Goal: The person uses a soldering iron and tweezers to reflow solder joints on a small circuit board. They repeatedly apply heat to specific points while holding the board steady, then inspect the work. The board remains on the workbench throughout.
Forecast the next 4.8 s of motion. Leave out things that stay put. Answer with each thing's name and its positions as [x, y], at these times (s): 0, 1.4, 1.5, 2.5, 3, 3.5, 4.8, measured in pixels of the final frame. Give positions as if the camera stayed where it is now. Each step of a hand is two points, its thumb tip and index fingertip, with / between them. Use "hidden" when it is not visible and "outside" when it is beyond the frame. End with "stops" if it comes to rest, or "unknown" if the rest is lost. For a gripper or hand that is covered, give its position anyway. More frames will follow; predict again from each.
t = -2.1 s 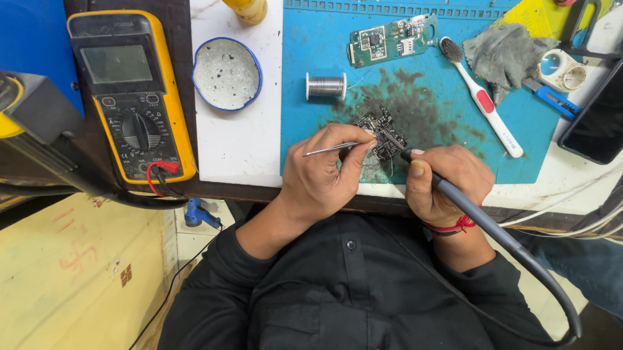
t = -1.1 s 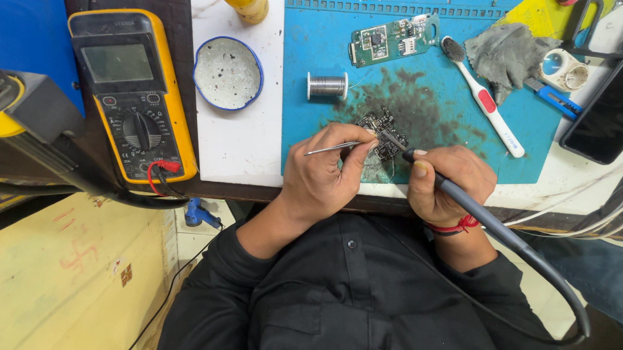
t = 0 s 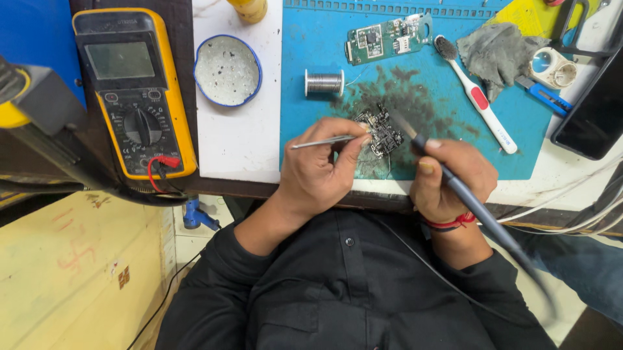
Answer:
grey soldering iron: [455, 183] [431, 176] [432, 186] [446, 195] [444, 194] [425, 183] [439, 201]
metal tweezers: [324, 142] [308, 137] [313, 141] [319, 144] stops
left hand: [366, 138]/[358, 129] [354, 134]/[347, 123] [357, 135]/[350, 127] [360, 137]/[352, 130] [361, 139]/[354, 132] [361, 140]/[353, 133] [358, 141]/[351, 136]
right hand: [425, 153]/[434, 141] [406, 156]/[434, 129] [408, 155]/[428, 140] [405, 156]/[411, 158] [402, 155]/[410, 157] [397, 141]/[405, 125] [395, 163]/[403, 163]

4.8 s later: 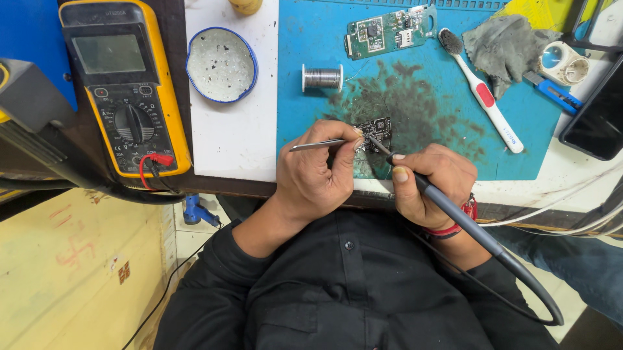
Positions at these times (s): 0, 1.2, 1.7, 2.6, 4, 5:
grey soldering iron: [441, 201] [440, 203] [441, 203] [438, 203] [456, 186] [452, 184]
right hand: [396, 161]/[404, 161] [393, 162]/[403, 161] [393, 162]/[402, 161] [396, 163]/[404, 163] [408, 157]/[415, 154] [399, 156]/[408, 153]

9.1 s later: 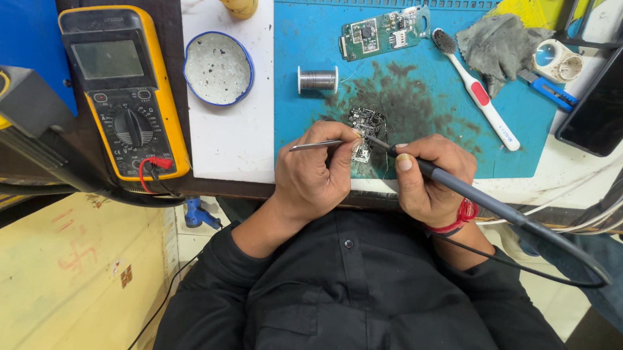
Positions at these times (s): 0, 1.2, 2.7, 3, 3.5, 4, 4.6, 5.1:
grey soldering iron: [451, 182] [450, 182] [447, 183] [441, 184] [400, 164] [434, 193] stops
metal tweezers: [317, 145] [318, 149] [318, 145] [305, 146] [297, 139] [305, 142] [312, 144] [312, 144]
small black circuit board: [366, 133] [366, 134] [366, 133] [364, 132] [362, 121] stops
left hand: [358, 138]/[349, 134] [359, 140]/[350, 137] [357, 138]/[348, 135] [349, 136]/[342, 131] [345, 132]/[333, 122] [349, 132]/[341, 127] [353, 135]/[345, 130] [353, 134]/[345, 131]
right hand: [402, 152]/[408, 150] [401, 153]/[410, 151] [399, 152]/[406, 151] [398, 146]/[401, 134] [363, 153]/[398, 107] [392, 157]/[404, 152] [389, 162]/[402, 159] [388, 162]/[401, 160]

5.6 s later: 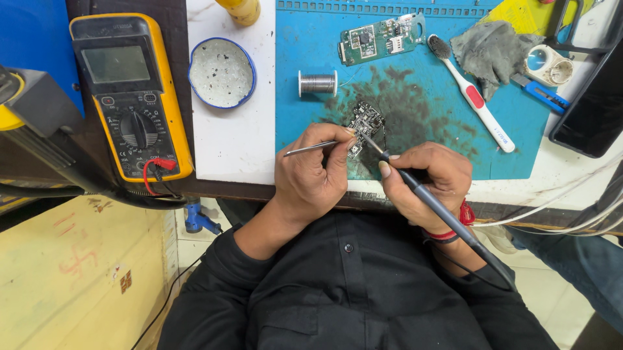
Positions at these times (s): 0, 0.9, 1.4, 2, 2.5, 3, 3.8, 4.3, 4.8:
grey soldering iron: [429, 200] [430, 201] [430, 200] [429, 199] [429, 197] [428, 197] [429, 198] [431, 196] [480, 193]
metal tweezers: [311, 147] [311, 148] [311, 146] [311, 148] [311, 149] [310, 148] [309, 145] [309, 139] [297, 136]
left hand: [351, 138]/[345, 135] [351, 138]/[345, 135] [351, 138]/[344, 135] [350, 138]/[345, 133] [350, 138]/[345, 133] [349, 138]/[345, 133] [348, 136]/[343, 131] [346, 132]/[341, 129] [341, 130]/[333, 125]
right hand: [386, 166]/[399, 162] [384, 163]/[397, 160] [385, 164]/[396, 160] [383, 163]/[395, 159] [382, 162]/[395, 157] [383, 161]/[394, 156] [384, 160]/[396, 157] [387, 156]/[397, 153] outside

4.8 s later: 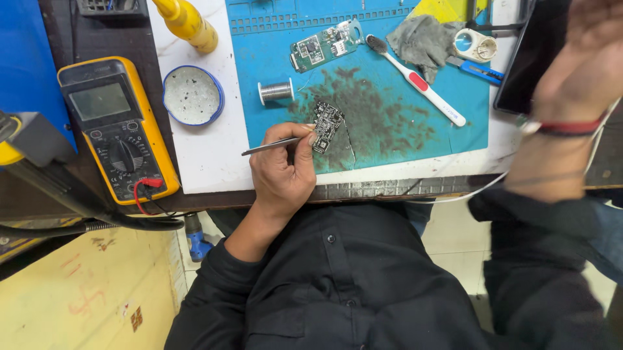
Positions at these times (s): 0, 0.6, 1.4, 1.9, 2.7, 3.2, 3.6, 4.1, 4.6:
grey soldering iron: [446, 170] [502, 156] [536, 113] [377, 165] [425, 179] [413, 183] stops
metal tweezers: [273, 145] [279, 149] [281, 151] [263, 160] [283, 152] stops
black smartphone: [533, 56] [533, 56] [534, 60] [518, 69] stops
left hand: [312, 133]/[304, 130] [315, 136]/[307, 132] [319, 139]/[310, 135] [308, 140]/[300, 135] [321, 139]/[312, 134] stops
right hand: outside/[608, 5] [479, 112]/[479, 95] [517, 80]/[555, 40] [340, 149]/[360, 108] [379, 149]/[386, 142] [363, 154]/[371, 149] stops

